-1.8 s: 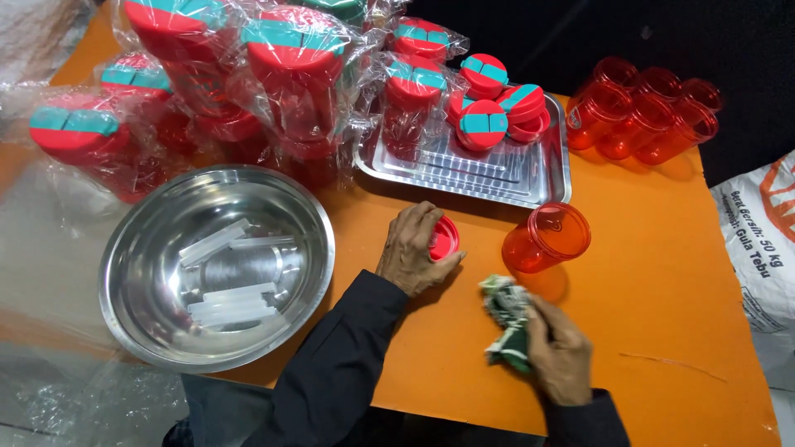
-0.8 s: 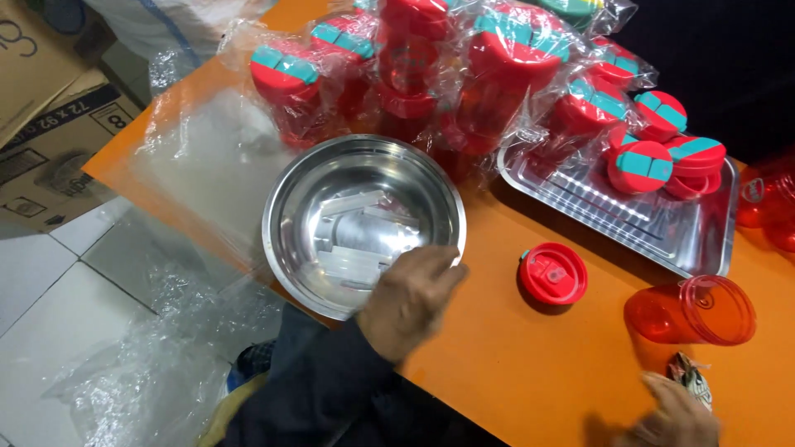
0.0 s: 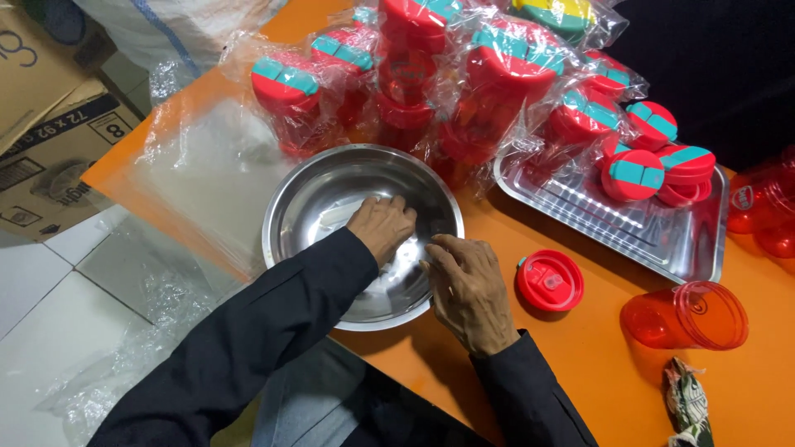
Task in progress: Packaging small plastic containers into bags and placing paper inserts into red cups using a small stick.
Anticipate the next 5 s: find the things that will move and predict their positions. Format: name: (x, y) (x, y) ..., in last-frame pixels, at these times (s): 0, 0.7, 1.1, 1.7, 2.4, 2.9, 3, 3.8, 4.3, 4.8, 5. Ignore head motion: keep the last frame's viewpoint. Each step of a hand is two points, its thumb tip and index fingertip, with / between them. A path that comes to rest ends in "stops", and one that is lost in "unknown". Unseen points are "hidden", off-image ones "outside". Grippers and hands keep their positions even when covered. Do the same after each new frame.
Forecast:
red cup lid: (550, 281) (550, 281) (550, 281) (547, 266) stops
translucent plastic straw: hidden (568, 258) (609, 252) (593, 259) (585, 259) (566, 262) (573, 260) (567, 265) (569, 262) (560, 265) (561, 265)
left hand: (394, 226)/(401, 222) (575, 266)/(568, 247) (571, 324)/(552, 254) (555, 282)/(558, 258) (552, 273)/(553, 263) (547, 273)/(555, 267) (546, 273)/(556, 268) (544, 271)/(549, 270) stops
right hand: (426, 261)/(427, 249) (564, 265)/(568, 232) (593, 250)/(602, 243) (580, 255)/(589, 237) (572, 255)/(576, 241) (563, 259)/(571, 254) (567, 259)/(573, 252) (559, 258)/(567, 269) (558, 261)/(566, 244) (556, 264)/(558, 261) (555, 264)/(559, 264)

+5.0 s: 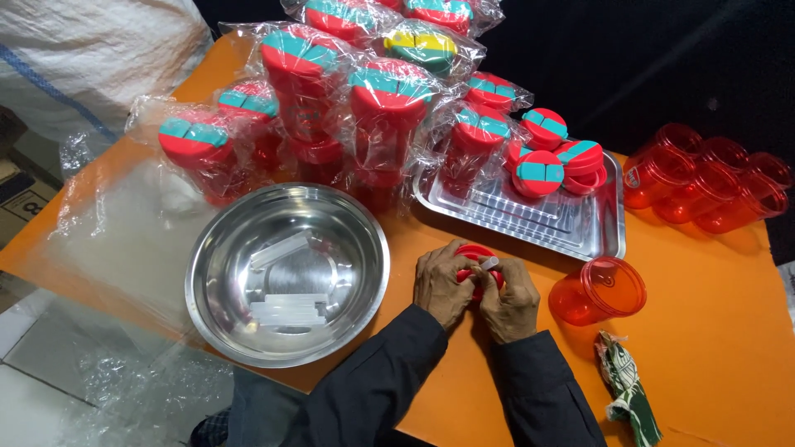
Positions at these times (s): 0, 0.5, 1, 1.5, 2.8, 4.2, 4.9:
red cup lid: (476, 269) (475, 267) (474, 269) (475, 267) (468, 271) (456, 238) (446, 243)
translucent plastic straw: (487, 266) (485, 266) (486, 264) (486, 264) (499, 256) hidden (483, 237)
green and white cloth: (626, 389) (626, 389) (626, 389) (626, 389) (626, 389) (483, 234) (533, 231)
left hand: (473, 276)/(476, 269) (471, 279)/(473, 272) (476, 269)/(480, 268) (474, 270)/(477, 269) (486, 299)/(459, 234) (481, 261)/(444, 211) (439, 233)/(441, 214)
right hand: (481, 266)/(485, 265) (476, 264)/(486, 271) (479, 268)/(486, 259) (482, 265)/(485, 260) (586, 359)/(603, 353) (493, 260)/(486, 236) (522, 245)/(522, 233)

